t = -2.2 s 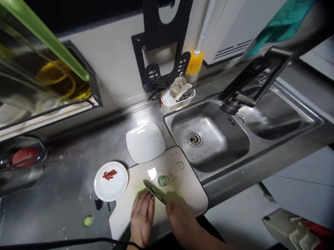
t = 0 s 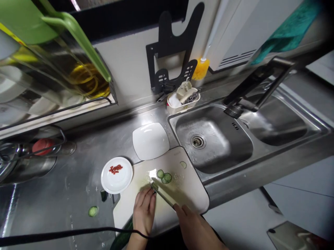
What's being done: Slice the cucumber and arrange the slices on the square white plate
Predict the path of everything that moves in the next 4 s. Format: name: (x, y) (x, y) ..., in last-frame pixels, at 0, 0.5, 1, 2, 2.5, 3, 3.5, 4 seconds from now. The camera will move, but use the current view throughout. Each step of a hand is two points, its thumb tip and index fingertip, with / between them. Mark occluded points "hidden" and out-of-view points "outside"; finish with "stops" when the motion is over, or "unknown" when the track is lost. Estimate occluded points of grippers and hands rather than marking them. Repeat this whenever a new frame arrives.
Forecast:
kitchen knife: (164, 197) (165, 199) (165, 199) (161, 195) (159, 191) (157, 188) (162, 191) (163, 196)
long dark green cucumber: (126, 232) (128, 228) (128, 228) (129, 226) (129, 226) (128, 229) (121, 231) outside
left hand: (153, 195)/(155, 189) (153, 196)/(155, 190) (153, 196)/(155, 189) (153, 196)/(155, 190) (153, 196)/(155, 189) (154, 196)/(156, 189) (139, 210)/(145, 196) (107, 222)/(111, 206)
right hand: (189, 219)/(174, 208) (192, 225)/(175, 209) (191, 225)/(176, 211) (184, 218)/(172, 212) (179, 212)/(169, 209) (173, 206)/(167, 206) (184, 209)/(174, 204) (187, 210)/(174, 203)

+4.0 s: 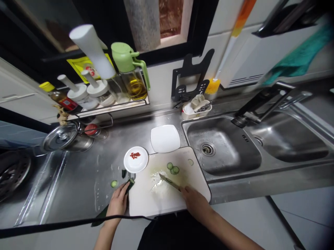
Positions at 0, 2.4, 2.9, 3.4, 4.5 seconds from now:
kitchen knife: (171, 183) hidden (179, 190) stops
long dark green cucumber: (108, 208) (114, 204) stops
round cucumber slice: hidden (162, 177) (161, 175) (148, 175) (148, 175)
left hand: (125, 193)/(129, 182) (159, 175)/(161, 175) (156, 174)/(158, 175) (163, 170)/(163, 164) (165, 169)/(166, 168)

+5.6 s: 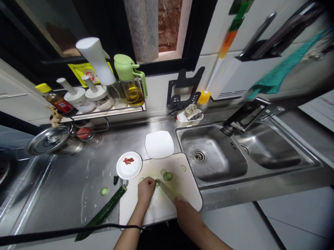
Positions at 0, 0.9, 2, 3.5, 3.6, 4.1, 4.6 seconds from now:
kitchen knife: (168, 192) (172, 196) (173, 198) (170, 193) (170, 194) (168, 194) (174, 200)
round cucumber slice: (157, 183) (152, 182) (142, 182) stops
round cucumber slice: (163, 172) (163, 172) (164, 173) (158, 185) stops
left hand: (153, 181)/(155, 184) (149, 181)/(150, 184) (161, 173)/(162, 172) (154, 184)/(156, 188) stops
right hand: (184, 211)/(175, 202) (190, 216)/(182, 210) (189, 216)/(182, 210) (186, 213)/(178, 207) (185, 213)/(177, 206) (183, 212)/(175, 203) (194, 219)/(184, 212)

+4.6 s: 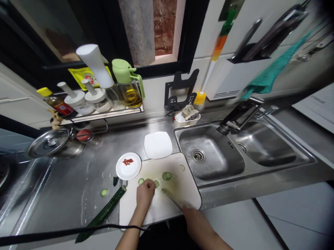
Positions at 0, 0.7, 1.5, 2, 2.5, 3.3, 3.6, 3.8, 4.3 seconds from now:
kitchen knife: (173, 199) (173, 199) (174, 200) (173, 198) (172, 198) (165, 193) (164, 193) (164, 192) (169, 200)
round cucumber slice: (156, 184) (142, 181) (141, 181) (141, 181) (141, 181) (141, 181) (141, 181) (141, 181) hidden
round cucumber slice: hidden hidden (169, 176) (157, 182) (155, 185) (155, 184) (154, 184) (154, 184) (150, 182)
left hand: (152, 183)/(153, 187) (142, 181)/(142, 178) (168, 175)/(170, 175) (156, 181)/(158, 180) (152, 184)/(154, 184) (150, 183)/(152, 186) (149, 183)/(152, 186) (149, 183)/(152, 186) (147, 182)/(149, 184)
right hand: (193, 217)/(183, 210) (193, 216)/(183, 210) (192, 218)/(184, 213) (191, 216)/(183, 212) (191, 215)/(181, 207) (181, 211)/(173, 204) unknown

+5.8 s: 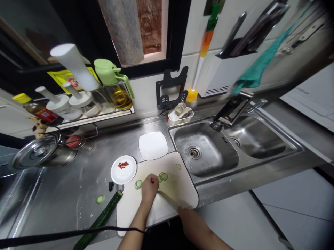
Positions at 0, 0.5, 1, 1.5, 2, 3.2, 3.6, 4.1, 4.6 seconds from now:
kitchen knife: (169, 200) (165, 192) (163, 190) (165, 193) (168, 195) stops
round cucumber slice: (159, 179) (153, 184) (152, 184) (152, 184) (139, 182) stops
left hand: (155, 181)/(157, 180) (148, 186)/(151, 185) (148, 185)/(151, 184) (148, 185)/(151, 184) (136, 183)/(137, 183) (163, 177)/(165, 175) stops
right hand: (186, 217)/(180, 213) (183, 209)/(175, 204) (180, 206)/(172, 200) (182, 208)/(174, 203) (187, 211)/(179, 206) stops

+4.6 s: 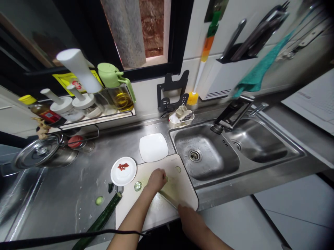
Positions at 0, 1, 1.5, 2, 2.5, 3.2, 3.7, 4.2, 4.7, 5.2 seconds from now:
kitchen knife: (169, 199) (167, 196) (164, 194) (163, 194) (165, 196) (167, 198) stops
round cucumber slice: (166, 179) (154, 186) (152, 186) (153, 186) (139, 185) stops
round cucumber slice: hidden (162, 178) (162, 178) (162, 178) (162, 178) (162, 178) (163, 179) (163, 179) (162, 179) (153, 183)
left hand: (164, 178)/(166, 178) (149, 186)/(152, 188) (148, 186)/(151, 188) (148, 186)/(151, 188) (138, 185)/(139, 187) (158, 181)/(159, 180) (160, 181)/(162, 180) (160, 181)/(162, 180) (160, 181)/(162, 180) (150, 184)/(151, 186)
right hand: (187, 216)/(179, 210) (183, 214)/(176, 210) (179, 212)/(171, 205) (177, 211)/(170, 205) unknown

